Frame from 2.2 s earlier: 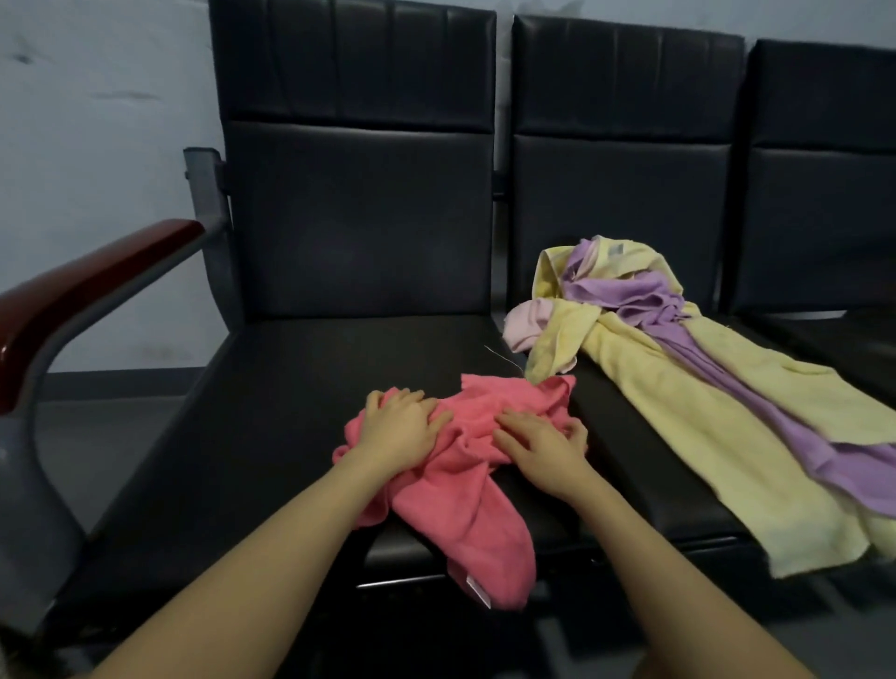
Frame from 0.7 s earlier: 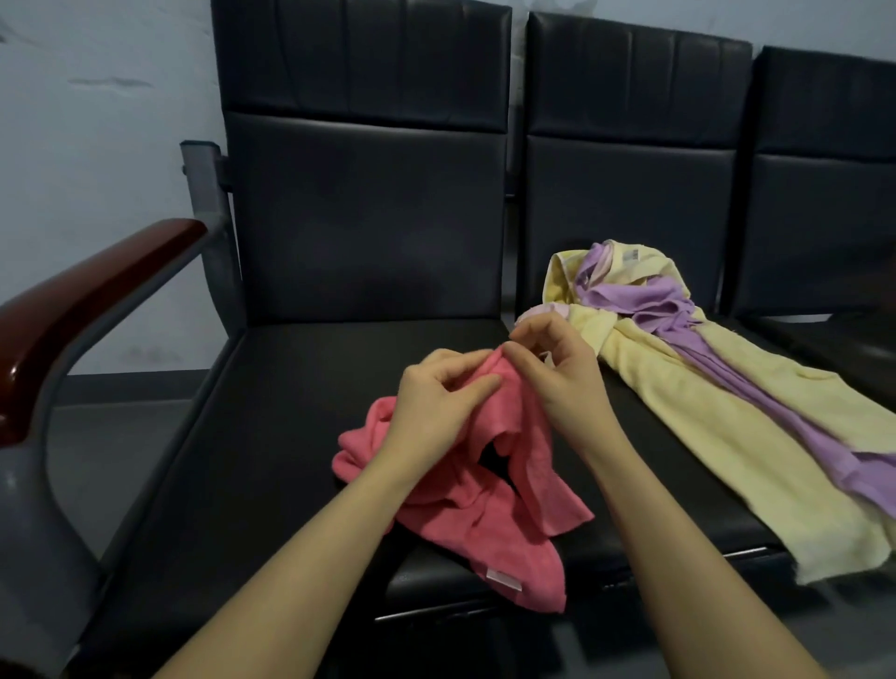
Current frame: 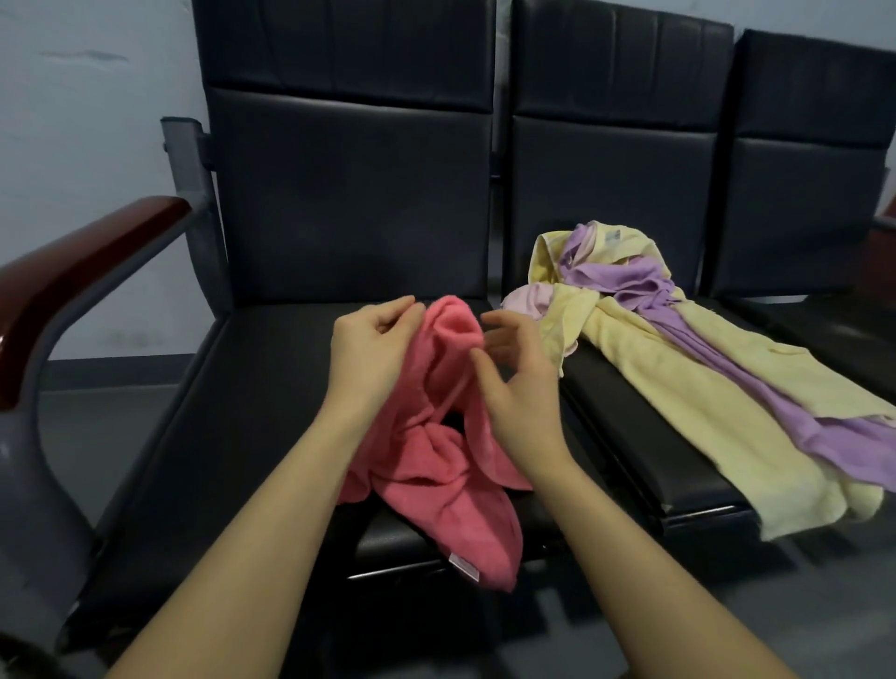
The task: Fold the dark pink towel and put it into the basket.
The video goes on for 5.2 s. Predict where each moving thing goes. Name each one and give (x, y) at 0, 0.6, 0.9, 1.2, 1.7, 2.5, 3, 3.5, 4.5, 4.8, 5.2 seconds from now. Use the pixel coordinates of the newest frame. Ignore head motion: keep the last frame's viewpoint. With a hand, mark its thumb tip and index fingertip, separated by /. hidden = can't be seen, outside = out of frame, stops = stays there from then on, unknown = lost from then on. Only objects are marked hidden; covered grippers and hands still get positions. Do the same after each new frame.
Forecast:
dark pink towel: (437, 434) (436, 443) (426, 440) (418, 437) (392, 307) (391, 389) (396, 394) (422, 389) (417, 330) (405, 360) (396, 399)
left hand: (424, 306)/(412, 292) (371, 352)/(374, 342) (354, 329)/(352, 314) (343, 266)/(339, 235) (258, 77)/outside (392, 134)/(388, 114) (419, 240)/(395, 187) (355, 200)/(356, 181) (198, 19)/outside (188, 120)/(173, 84) (194, 197)/(187, 215)
right hand: (473, 351)/(477, 324) (503, 364)/(499, 336) (491, 340)/(483, 324) (505, 248)/(514, 235) (565, 77)/outside (438, 193)/(440, 175) (444, 185)/(464, 166) (493, 230)/(498, 188) (681, 87)/(713, 13) (619, 175)/(629, 134) (588, 231)/(575, 238)

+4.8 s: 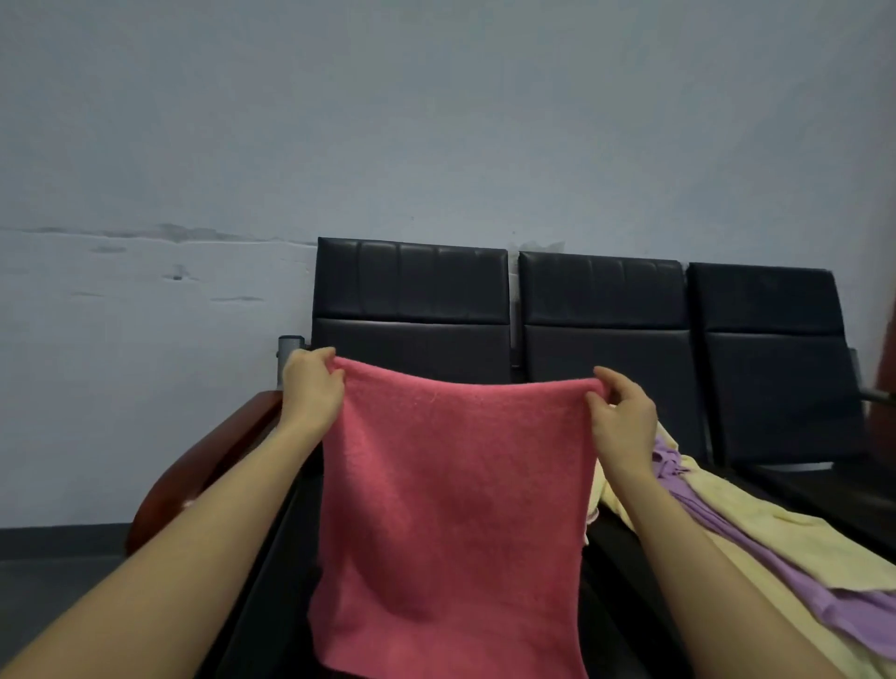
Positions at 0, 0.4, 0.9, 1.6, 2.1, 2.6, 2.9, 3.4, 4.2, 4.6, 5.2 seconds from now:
dark pink towel: (455, 521) (448, 554) (444, 526) (440, 496) (430, 569) (427, 596) (430, 619) (429, 640) (429, 629) (428, 630) (425, 604)
left hand: (334, 367)/(328, 348) (329, 409)/(320, 419) (330, 395)/(334, 404) (328, 431)/(332, 439) (368, 529)/(358, 515) (385, 572)/(379, 544) (377, 557)/(373, 538) (348, 527)/(343, 522) (354, 534)/(353, 530) (339, 534)/(341, 532) (328, 496)/(331, 491)
right hand: (591, 393)/(594, 368) (578, 425)/(571, 430) (557, 398)/(553, 400) (554, 437)/(547, 437) (502, 526)/(500, 515) (468, 568)/(468, 550) (484, 556)/(479, 557) (506, 529)/(504, 529) (497, 542)/(499, 540) (512, 546)/(510, 544) (508, 503)/(501, 500)

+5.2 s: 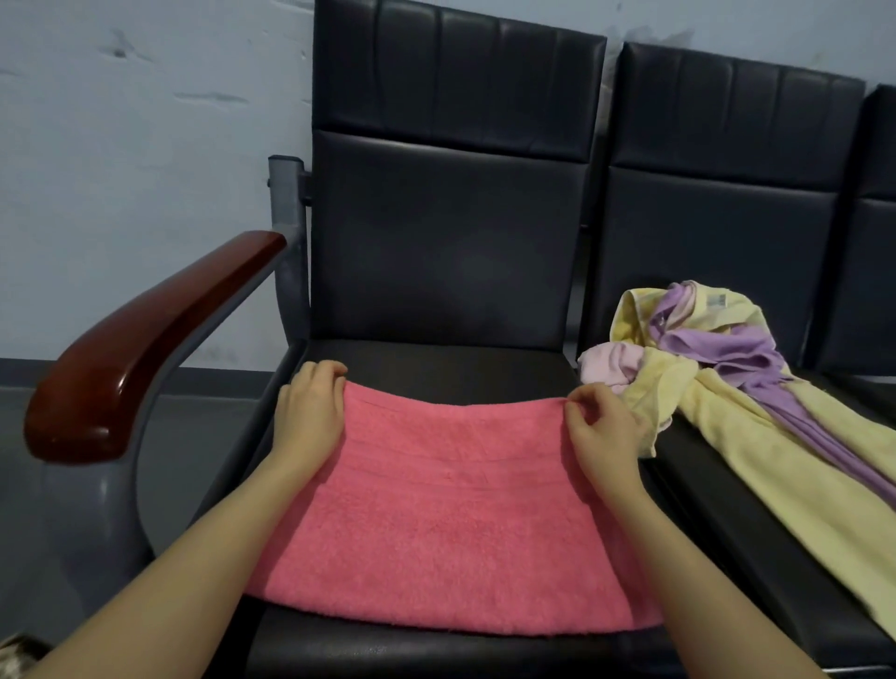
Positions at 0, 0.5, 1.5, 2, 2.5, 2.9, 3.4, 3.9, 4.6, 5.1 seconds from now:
dark pink towel: (455, 515) (444, 501) (464, 402) (491, 370) (508, 414) (513, 457) (474, 571) (472, 571) (476, 563) (478, 560)
left hand: (334, 376)/(339, 369) (333, 403)/(336, 402) (340, 297)/(351, 293) (293, 179)/(314, 179) (293, 193)/(295, 166) (260, 183)/(268, 177) (334, 418)/(342, 410) (348, 410)/(356, 400) (363, 414)/(372, 401) (355, 405)/(350, 386)
right hand: (572, 407)/(565, 404) (553, 412)/(545, 411) (598, 329)/(578, 302) (720, 238)/(715, 219) (768, 264)/(802, 242) (796, 258)/(831, 262) (606, 483)/(600, 478) (594, 510)/(594, 513) (598, 484)/(591, 485) (606, 478)/(602, 480)

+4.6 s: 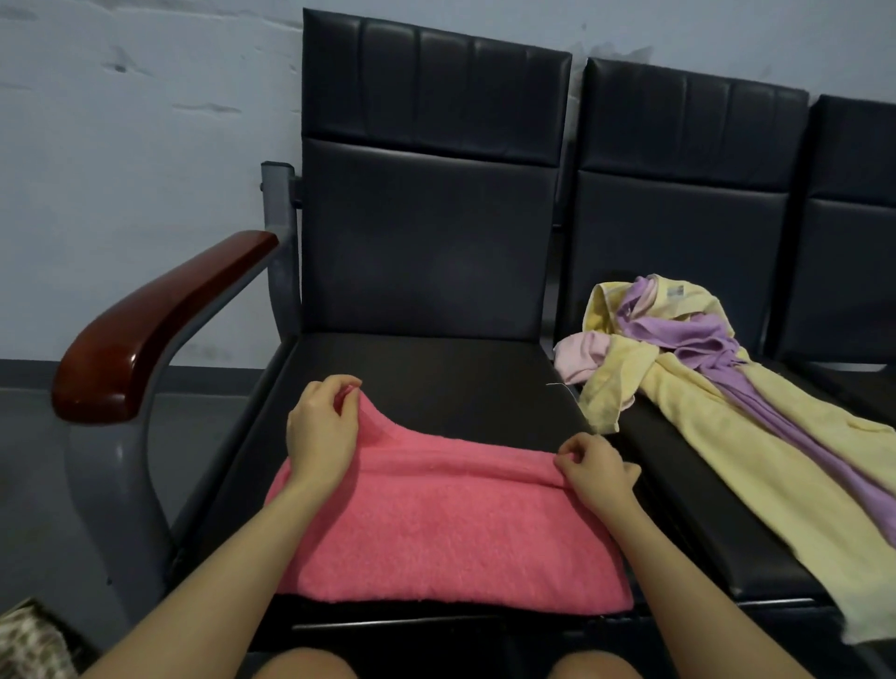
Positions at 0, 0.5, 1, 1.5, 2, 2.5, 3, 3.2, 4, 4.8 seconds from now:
dark pink towel: (451, 521) (452, 518) (458, 437) (464, 381) (454, 385) (469, 271) (458, 457) (453, 468) (443, 464) (433, 494)
left hand: (349, 390)/(357, 379) (341, 382)/(337, 367) (300, 257)/(303, 263) (234, 153)/(238, 164) (280, 217)/(287, 227) (286, 173)/(290, 184) (290, 365)/(294, 368) (304, 384)/(305, 384) (326, 394)/(322, 389) (398, 482)/(396, 441)
right hand: (562, 453)/(556, 454) (568, 447)/(565, 448) (651, 326)/(638, 326) (716, 225)/(702, 226) (656, 252)/(643, 252) (677, 204)/(666, 202) (625, 381)/(615, 383) (599, 410)/(586, 406) (548, 406)/(544, 409) (460, 482)/(461, 448)

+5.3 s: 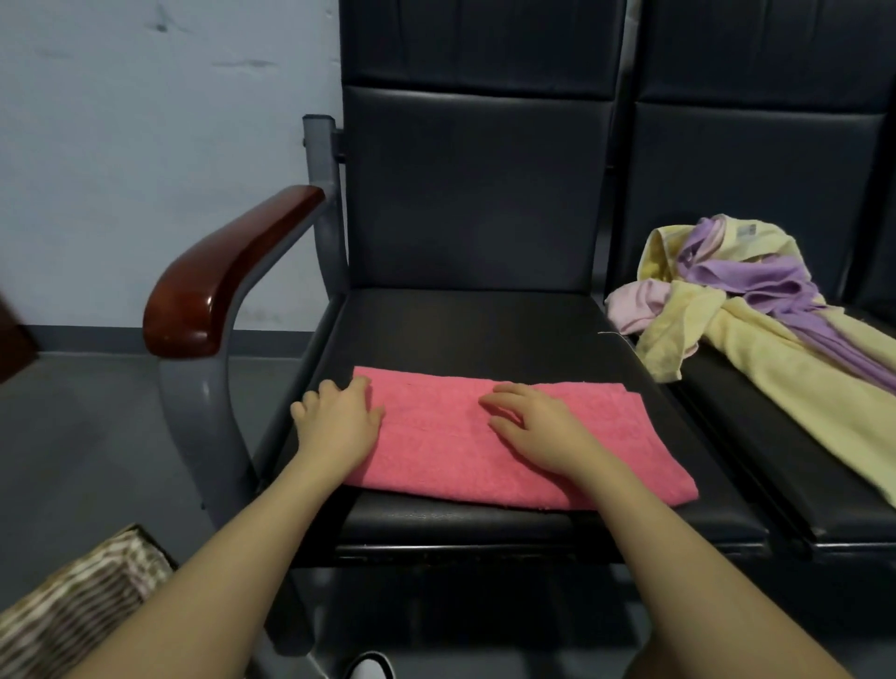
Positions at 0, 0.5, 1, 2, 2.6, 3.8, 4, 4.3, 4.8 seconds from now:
dark pink towel: (490, 441) (485, 434) (528, 433) (552, 430) (540, 419) (544, 420) (544, 416) (543, 414) (543, 385)
left hand: (378, 402)/(362, 379) (380, 364)/(384, 344) (509, 359)/(517, 339) (516, 393)/(507, 374) (538, 429)/(528, 393) (501, 473)/(496, 428) (487, 452)/(490, 421) (479, 434)/(488, 416) (480, 332)/(465, 308)
right hand: (491, 415)/(479, 395) (461, 415)/(455, 387) (573, 395)/(572, 388) (593, 355)/(584, 361) (553, 396)/(547, 387) (606, 467)/(600, 454) (605, 461)/(606, 452) (606, 459)/(606, 452) (595, 365)/(606, 350)

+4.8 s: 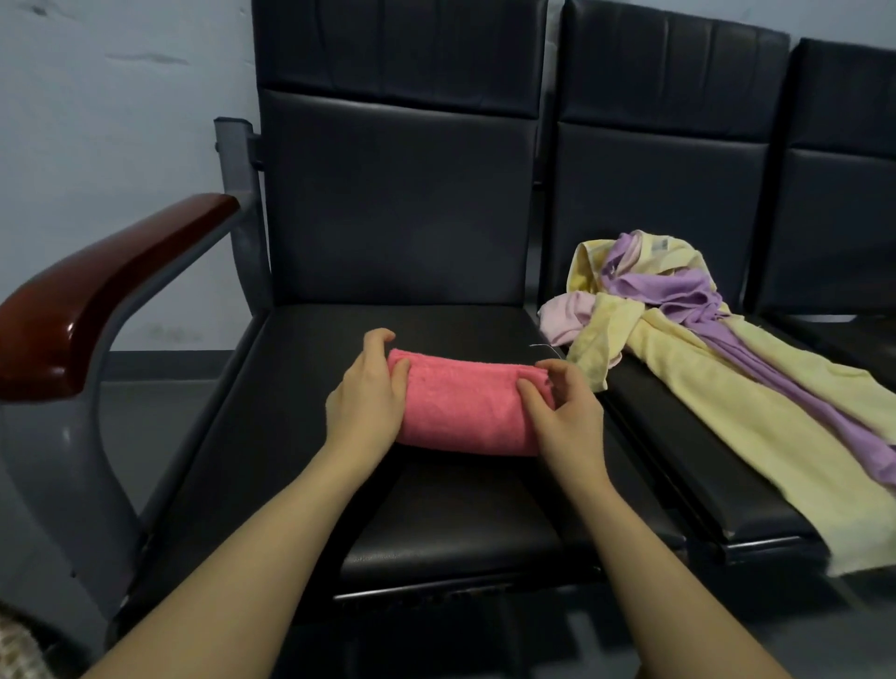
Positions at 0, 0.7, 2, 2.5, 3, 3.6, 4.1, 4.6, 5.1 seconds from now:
dark pink towel: (469, 406) (461, 415) (447, 437) (442, 441) (285, 383) outside outside outside outside
left hand: (402, 353)/(387, 327) (449, 394)/(451, 379) (412, 411)/(402, 379) (402, 400)/(407, 361) (226, 319)/(224, 248) outside outside outside outside
right hand: (520, 382)/(530, 367) (472, 396)/(465, 380) (491, 429)/(484, 386) (493, 444)/(471, 426) (380, 383)/(339, 371) outside outside outside outside

